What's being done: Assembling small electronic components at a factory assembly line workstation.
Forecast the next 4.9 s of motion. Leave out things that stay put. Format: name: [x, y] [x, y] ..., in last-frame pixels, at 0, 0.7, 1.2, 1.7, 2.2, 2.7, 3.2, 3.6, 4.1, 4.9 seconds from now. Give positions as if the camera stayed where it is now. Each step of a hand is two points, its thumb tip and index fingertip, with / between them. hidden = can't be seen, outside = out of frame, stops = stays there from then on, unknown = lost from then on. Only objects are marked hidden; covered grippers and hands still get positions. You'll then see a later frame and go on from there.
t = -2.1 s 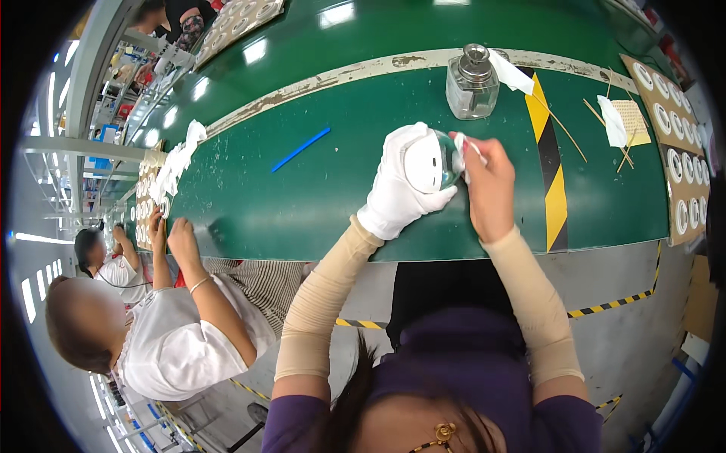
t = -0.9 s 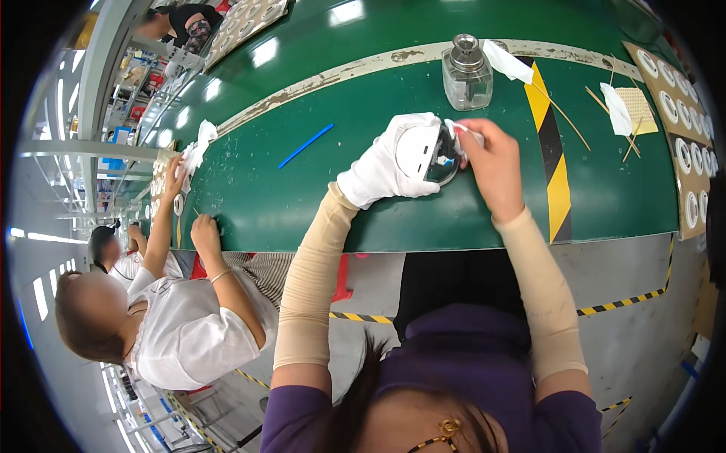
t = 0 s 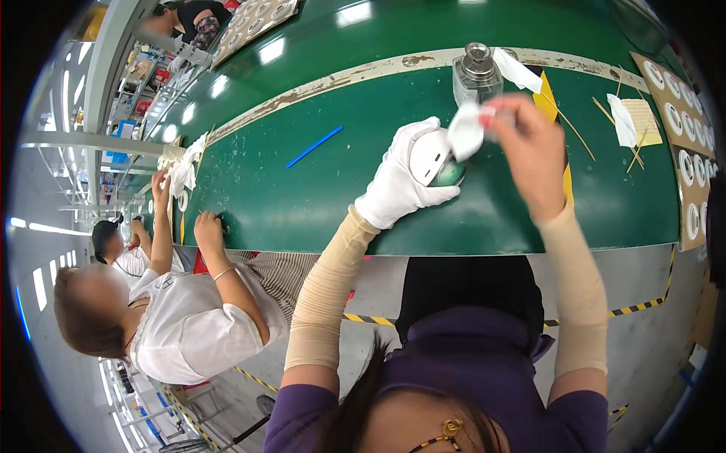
white cleaning wipe: [466, 129] [461, 157] [479, 174] [466, 180] [466, 182] [468, 181] [491, 172] [523, 106] [483, 65] [455, 156]
left hand: [458, 197]/[437, 126] [467, 188]/[436, 129] [470, 185]/[434, 122] [469, 182]/[431, 121] [471, 184]/[431, 120] [471, 183]/[431, 120] [461, 185]/[437, 119] [453, 186]/[435, 116] stops
right hand: [489, 120]/[489, 108] [450, 154]/[463, 146] [483, 157]/[482, 148] [458, 168]/[464, 160] [464, 168]/[468, 159] [461, 167]/[467, 153] [497, 154]/[495, 137] [530, 103]/[530, 88] [490, 65]/[485, 53] [464, 145]/[463, 148]

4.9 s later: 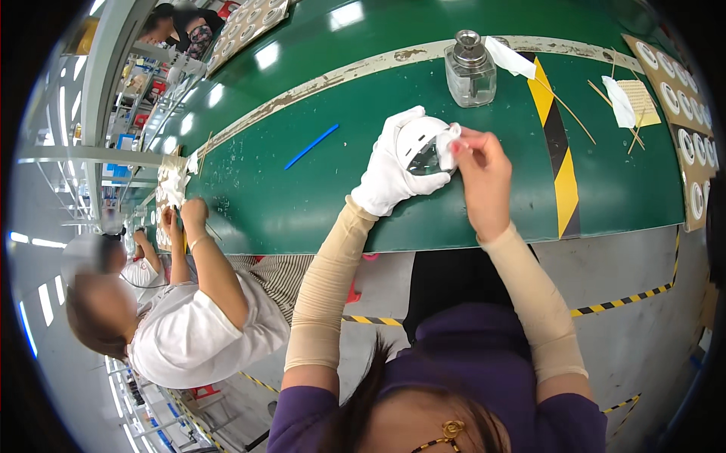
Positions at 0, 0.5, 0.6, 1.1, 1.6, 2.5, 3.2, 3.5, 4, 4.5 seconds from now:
white cleaning wipe: [448, 147] [444, 139] [455, 132] [444, 141] [452, 142] [454, 157] [441, 123] [444, 162] [456, 47] [472, 40]
left hand: [447, 182]/[418, 110] [453, 177]/[410, 113] [453, 178]/[410, 111] [449, 177]/[409, 111] [453, 178]/[406, 111] [451, 180]/[414, 112] [460, 173]/[399, 126] [460, 173]/[403, 122] [457, 180]/[398, 122] [435, 193]/[392, 120]
right hand: [456, 135]/[456, 139] [446, 137]/[451, 139] [456, 129]/[458, 133] [444, 139]/[448, 141] [447, 138]/[449, 141] [447, 167]/[450, 151] [433, 137]/[436, 133] [447, 169]/[436, 160] [459, 42]/[463, 35] [483, 43]/[482, 34]

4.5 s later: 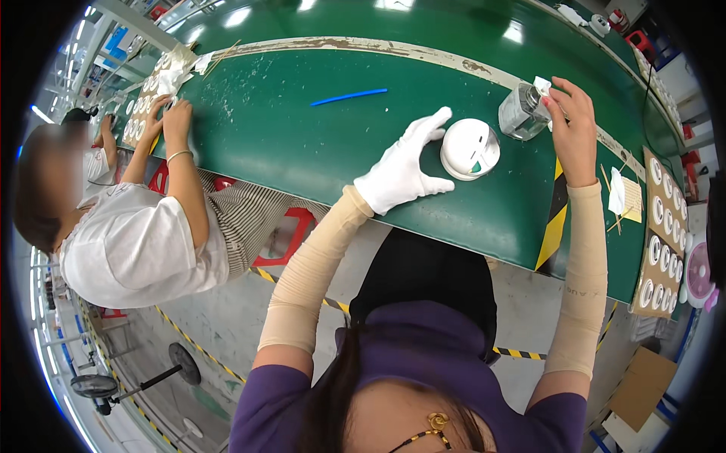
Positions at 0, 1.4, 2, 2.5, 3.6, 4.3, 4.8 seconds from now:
white cleaning wipe: [542, 89] [487, 163] [544, 75] [493, 155] [487, 130] [545, 271] [548, 266]
left hand: [453, 189]/[448, 112] [474, 179]/[485, 123] [471, 180]/[481, 120] [481, 181]/[474, 119] [487, 181]/[482, 116] [384, 182]/[353, 155] [386, 181]/[359, 153]
right hand: [549, 97]/[552, 90] [478, 160]/[482, 155] [542, 81]/[548, 76] [478, 147]/[480, 147] [490, 131]/[490, 133] [564, 266]/[567, 267] [562, 268]/[568, 260]

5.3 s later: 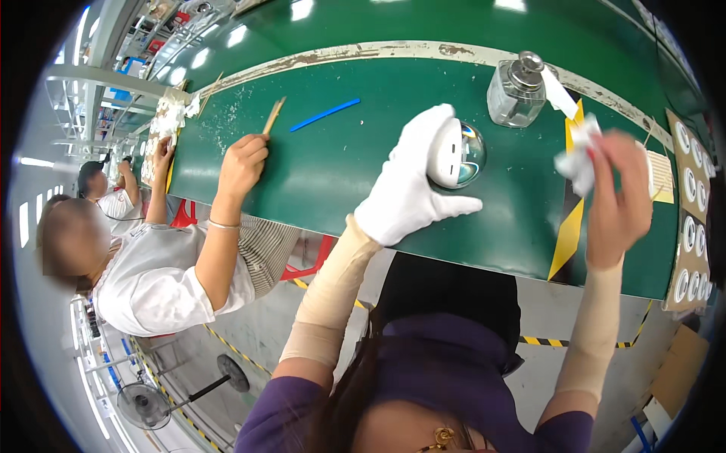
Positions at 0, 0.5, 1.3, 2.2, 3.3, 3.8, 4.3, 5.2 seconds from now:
white cleaning wipe: [577, 159] [527, 67] [465, 125] [475, 127] [479, 157] [467, 180] [471, 136] [508, 119]
left hand: [468, 207]/[433, 107] [465, 192]/[458, 119] [469, 189]/[454, 117] [470, 186]/[453, 115] [465, 191]/[452, 118] [469, 189]/[451, 116] [471, 190]/[454, 121] [458, 185]/[453, 112]
right hand: [591, 149]/[591, 138] [536, 78]/[535, 64] [463, 131]/[474, 136] [477, 129]/[482, 129] [495, 160]/[493, 142] [468, 169]/[474, 161] [464, 134]/[464, 130] [527, 112]/[520, 96]

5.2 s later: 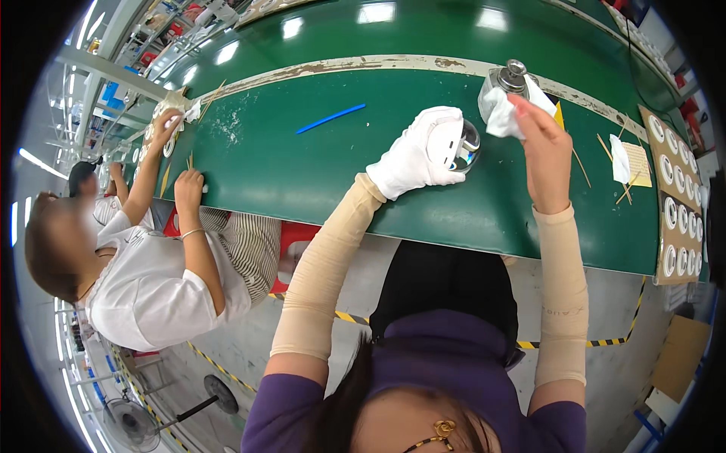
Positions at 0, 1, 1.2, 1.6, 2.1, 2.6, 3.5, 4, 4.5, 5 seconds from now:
white cleaning wipe: [505, 114] [479, 127] [479, 127] [479, 127] [487, 150] hidden hidden hidden hidden hidden
blue plastic pry stick: [331, 118] [339, 114] [337, 107] [392, 117] [309, 101] [306, 106] stops
thin wooden stick: [580, 164] [580, 164] [580, 164] [580, 164] [580, 164] [580, 164] [542, 169] [596, 93] [566, 53] [519, 74]
left hand: [460, 180]/[455, 114] [329, 117]/[333, 111] [328, 113]/[334, 102] [369, 111]/[366, 99] [312, 109]/[308, 98] [469, 178]/[475, 130] [473, 174]/[470, 127] [473, 171]/[466, 129] [477, 171]/[467, 125] [479, 172]/[473, 131]
right hand: [518, 111]/[512, 99] [500, 141]/[500, 133] [512, 155]/[509, 145] [493, 148]/[490, 125] [497, 154]/[491, 142] [512, 156]/[512, 140] [559, 199]/[549, 183] [583, 90]/[569, 77] [563, 71]/[571, 38] [523, 99]/[507, 75]

